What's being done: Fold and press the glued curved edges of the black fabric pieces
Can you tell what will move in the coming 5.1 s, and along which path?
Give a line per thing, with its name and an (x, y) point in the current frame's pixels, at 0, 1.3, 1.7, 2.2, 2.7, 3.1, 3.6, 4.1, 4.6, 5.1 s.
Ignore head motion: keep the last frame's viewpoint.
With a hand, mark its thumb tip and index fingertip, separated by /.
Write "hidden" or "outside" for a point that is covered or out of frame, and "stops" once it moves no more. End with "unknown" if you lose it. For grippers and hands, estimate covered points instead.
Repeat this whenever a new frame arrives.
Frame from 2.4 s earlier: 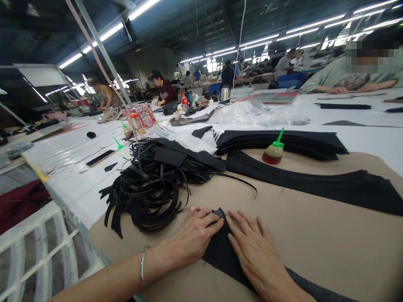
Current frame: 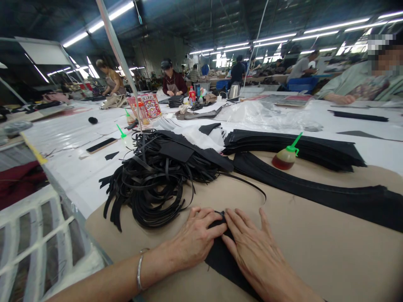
curved black fabric piece: (302, 295) outside outside outside outside outside outside outside outside outside
left hand: (214, 233)/(230, 228) (230, 229)/(240, 225) (244, 238)/(257, 249) (241, 240)/(254, 252) (244, 253)/(263, 258) (244, 256)/(265, 261) (256, 276)/(283, 276) outside/(301, 294) (278, 298)/(290, 290) outside
right hand: (226, 238)/(223, 215) (258, 257)/(255, 246) (267, 260)/(260, 256) (271, 264)/(259, 261) (283, 276)/(272, 280) (291, 284)/(281, 289) (304, 295)/(292, 301) outside/(291, 300) outside outside

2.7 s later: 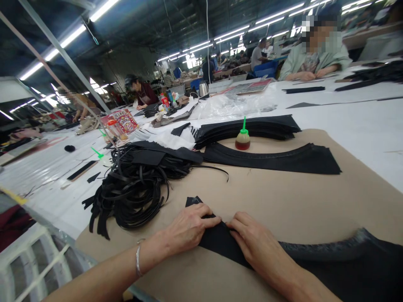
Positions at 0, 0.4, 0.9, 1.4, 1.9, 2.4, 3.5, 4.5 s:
curved black fabric piece: (281, 258) (286, 260) (285, 261) (287, 265) (279, 276) (278, 279) (284, 288) (285, 293)
left hand: (207, 223)/(222, 222) (207, 226)/(223, 224) (215, 236)/(234, 230) (234, 247)/(246, 238) (229, 245)/(236, 237) (235, 249)/(253, 253) (243, 266)/(267, 257) (259, 277)/(273, 261)
right hand: (234, 229)/(228, 236) (239, 233)/(233, 239) (247, 237)/(241, 245) (254, 245)/(241, 244) (254, 258)/(250, 244) (264, 256)/(262, 254) (289, 272)/(278, 276) (295, 281)/(291, 274)

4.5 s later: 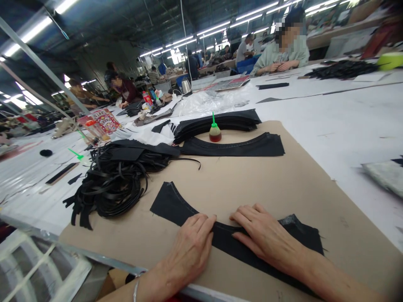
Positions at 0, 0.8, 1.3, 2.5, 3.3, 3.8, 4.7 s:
curved black fabric piece: (227, 240) (236, 242) (233, 240) (235, 240) (235, 239) stops
left hand: (209, 233)/(221, 221) (233, 243)/(246, 230) (239, 234)/(252, 233) (255, 238)/(270, 229) (265, 245)/(280, 235) (272, 248)/(289, 238) (276, 245)/(296, 233)
right hand: (236, 232)/(233, 228) (258, 234)/(254, 241) (257, 235)/(257, 239) (280, 239)/(278, 242) (302, 238)/(289, 239) (302, 241)/(292, 242) (316, 234)/(301, 235)

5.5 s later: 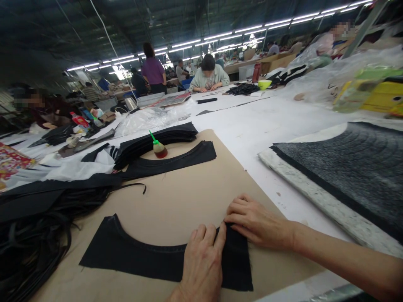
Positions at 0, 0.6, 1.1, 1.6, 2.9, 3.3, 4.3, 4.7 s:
curved black fabric piece: (167, 262) (165, 263) (164, 262) (164, 262) (180, 264) (174, 235) (187, 178) (192, 160)
left hand: (211, 246)/(224, 223) (213, 244)/(224, 224) (215, 245)/(225, 223) (214, 247)/(223, 223) (125, 236)/(122, 221) (115, 227)/(111, 230) unknown
right hand: (234, 226)/(227, 227) (246, 235)/(220, 222) (249, 235)/(224, 221) (254, 234)/(223, 219) (226, 234)/(216, 221) (226, 204)/(227, 206) (233, 165)/(224, 156) outside

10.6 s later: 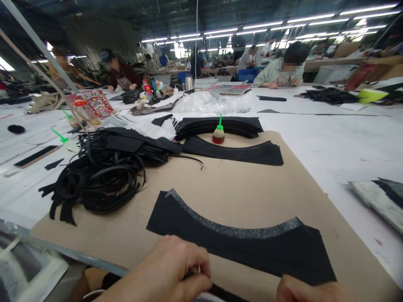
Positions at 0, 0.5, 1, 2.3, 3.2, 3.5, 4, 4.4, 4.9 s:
thin black fabric strip: (224, 294) (236, 241) (228, 232) (226, 232) (226, 232) (227, 232) (235, 233) stops
left hand: (205, 279)/(213, 301) (214, 229)/(214, 236) (209, 223)/(211, 228) (210, 223)/(210, 229) (210, 220)/(209, 228) (210, 223)/(211, 223) (230, 247)/(242, 241) (231, 255)/(249, 243) (231, 256)/(245, 239)

